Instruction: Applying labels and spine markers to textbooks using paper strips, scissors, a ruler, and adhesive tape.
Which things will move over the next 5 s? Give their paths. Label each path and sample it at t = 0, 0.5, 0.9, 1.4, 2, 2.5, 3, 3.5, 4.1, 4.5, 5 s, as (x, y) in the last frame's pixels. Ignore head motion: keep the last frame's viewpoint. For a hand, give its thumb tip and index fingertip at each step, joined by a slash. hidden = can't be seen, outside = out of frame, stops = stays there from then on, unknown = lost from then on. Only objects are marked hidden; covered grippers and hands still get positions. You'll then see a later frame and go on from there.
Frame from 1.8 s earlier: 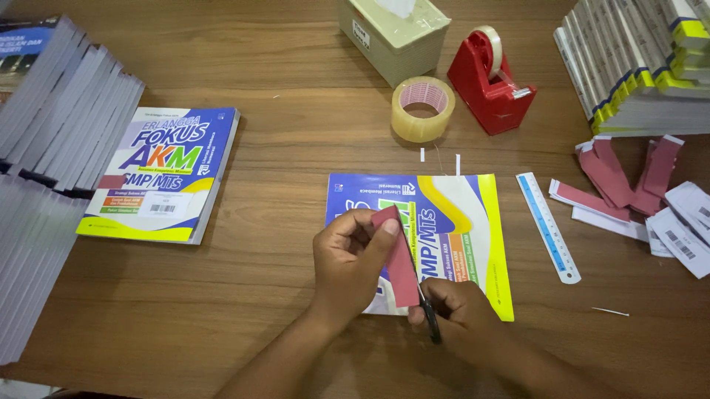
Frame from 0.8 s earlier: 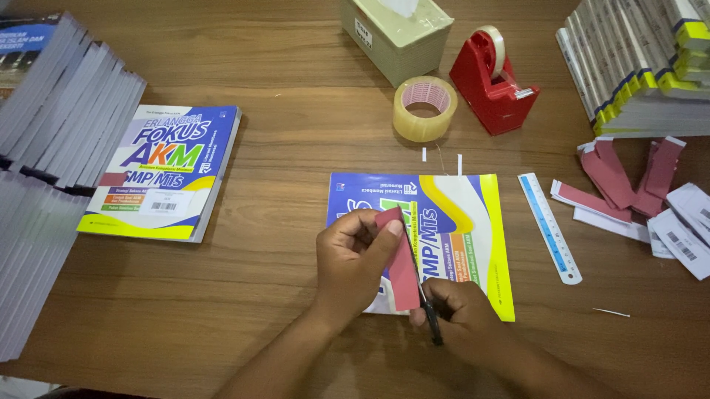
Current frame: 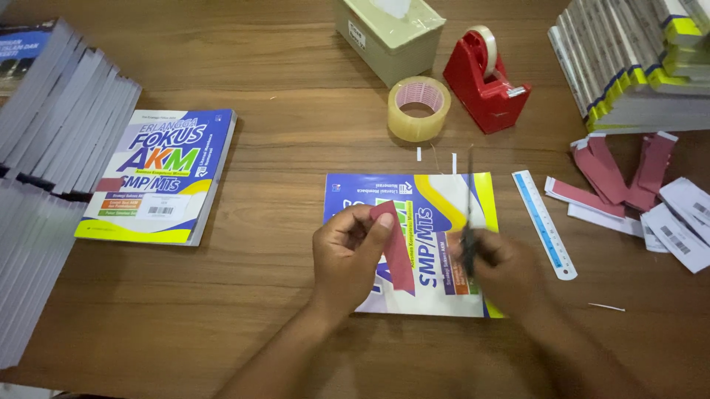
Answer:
black-handled scissors: (469, 222) (520, 185) (511, 187) (512, 173) stops
pink paper strip: (396, 248) (425, 256) (434, 259) (433, 249) (433, 238) (433, 238) (421, 277) (411, 269) (445, 293) stops
blue and white ruler: (545, 225) (545, 225) (545, 225) (541, 227) (580, 261) (563, 259) (528, 311) (467, 362) (523, 309) (514, 303) (514, 302)
left hand: (389, 219)/(390, 229) (418, 239)/(416, 215) (437, 263)/(442, 247) (483, 286)/(491, 254) (540, 252)/(547, 202) (502, 225)/(504, 212) (435, 302)/(436, 254) (412, 276)/(417, 244) (454, 316)/(456, 275) (460, 324)/(455, 277) (458, 325)/(450, 271)
right hand: (467, 255)/(459, 249) (523, 226)/(544, 207) (518, 218)/(531, 203) (547, 254)/(536, 243) (560, 317)/(559, 298) (583, 302)/(584, 270) (538, 335)/(523, 293) (460, 330)/(443, 299) (534, 333)/(532, 306) (527, 324)/(511, 288) (524, 324)/(516, 294)

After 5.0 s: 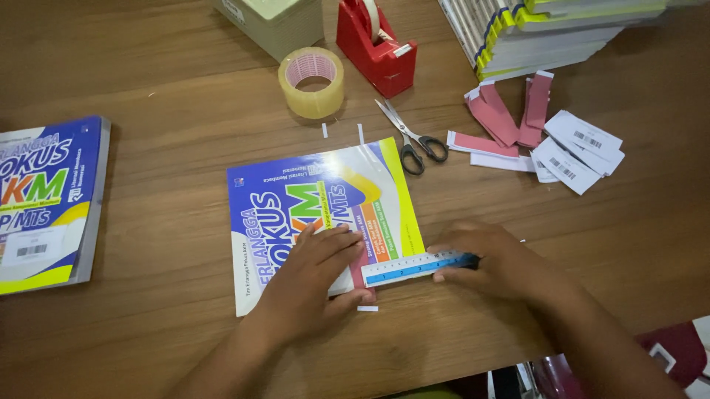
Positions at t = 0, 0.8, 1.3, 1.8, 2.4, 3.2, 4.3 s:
pink paper strip: (362, 273) (361, 288) (363, 289) (364, 289) stops
left hand: (375, 300)/(362, 248) (370, 323)/(363, 260) (371, 326)/(363, 260) (372, 325)/(362, 260) (374, 336)/(362, 273) (368, 302)/(363, 269) (371, 306)/(364, 267)
right hand: (441, 282)/(432, 255) (440, 286)/(431, 261) (440, 289)/(434, 266) stops

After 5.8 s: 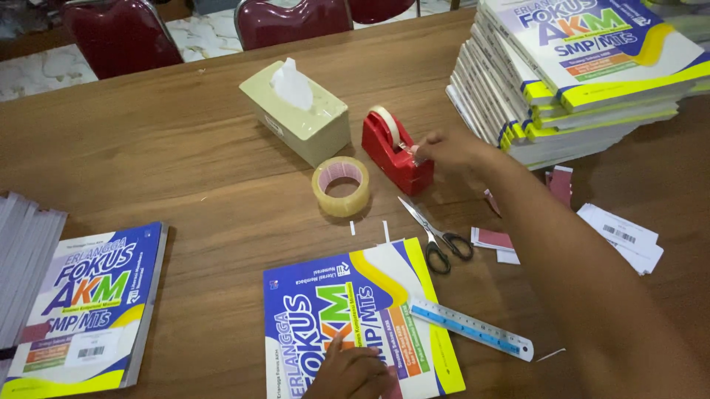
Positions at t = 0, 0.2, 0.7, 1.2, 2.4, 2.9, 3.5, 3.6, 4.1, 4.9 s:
pink paper strip: (393, 387) (393, 381) (390, 387) outside outside outside outside outside outside outside
left hand: (386, 384)/(392, 377) (388, 387)/(395, 376) (386, 382)/(391, 376) (386, 387)/(391, 381) outside/(393, 383) outside/(391, 383) outside/(392, 388) outside/(393, 386) outside/(393, 381) outside/(385, 377)
right hand: (416, 151)/(415, 157) (414, 152)/(417, 154) (419, 155)/(420, 148) (429, 163)/(432, 154) (438, 183)/(441, 168) (438, 292)/(430, 280) (415, 390)/(399, 380) (414, 392)/(393, 367) (406, 396)/(394, 353) (404, 385)/(409, 362)

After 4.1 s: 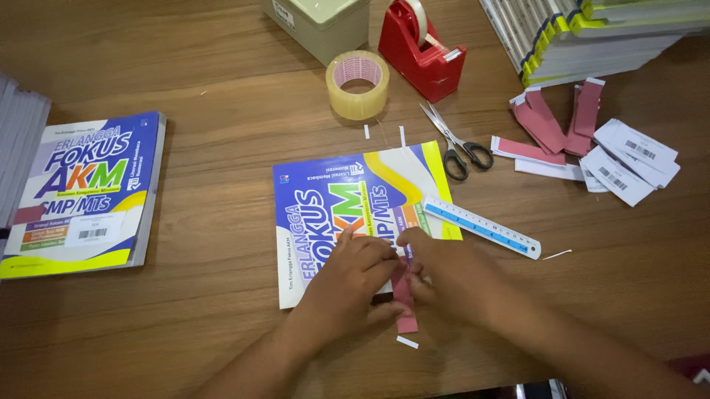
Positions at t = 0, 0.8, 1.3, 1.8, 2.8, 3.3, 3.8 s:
pink paper strip: (404, 296) (405, 298) (387, 245) stops
roll of wide clear tape: (357, 85) (357, 85) (356, 84) (374, 91) (445, 235) (390, 338) (400, 341)
left hand: (408, 313)/(404, 266) (405, 307)/(397, 260) (376, 306)/(373, 223) (355, 266)/(338, 195) (380, 247)/(380, 253) (373, 355)/(363, 348) (392, 328)/(381, 318)
right hand: (414, 281)/(404, 246) (413, 270)/(419, 252) (375, 124)/(355, 86) (394, 56)/(378, 68) (464, 384)/(456, 272) unknown

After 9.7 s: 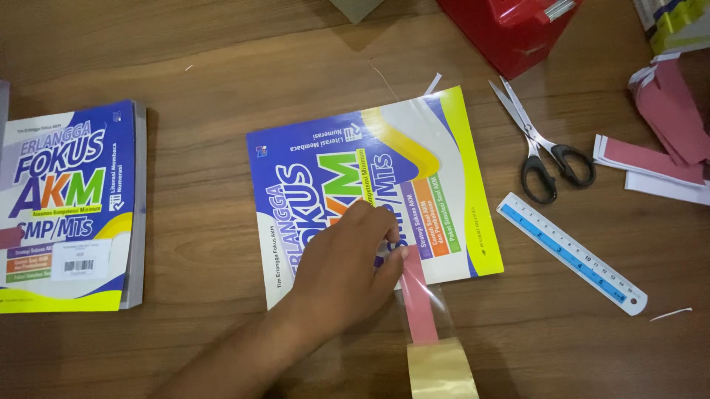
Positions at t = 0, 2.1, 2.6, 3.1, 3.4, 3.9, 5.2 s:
pink paper strip: (417, 296) (417, 296) (417, 296) (503, 374) (410, 176) (395, 171) (395, 171)
roll of wide clear tape: hidden hidden (445, 338) outside (438, 249) (421, 226) (420, 239)
Fokus AKM textbook: (372, 197) (372, 197) (382, 193) (423, 394) (393, 260) (396, 267) (390, 264)
left hand: (397, 251)/(393, 240) (392, 317)/(407, 244) (370, 267)/(359, 255) (395, 346)/(355, 338) (355, 182)/(345, 190) (383, 231)/(361, 171) (385, 233)/(398, 184)

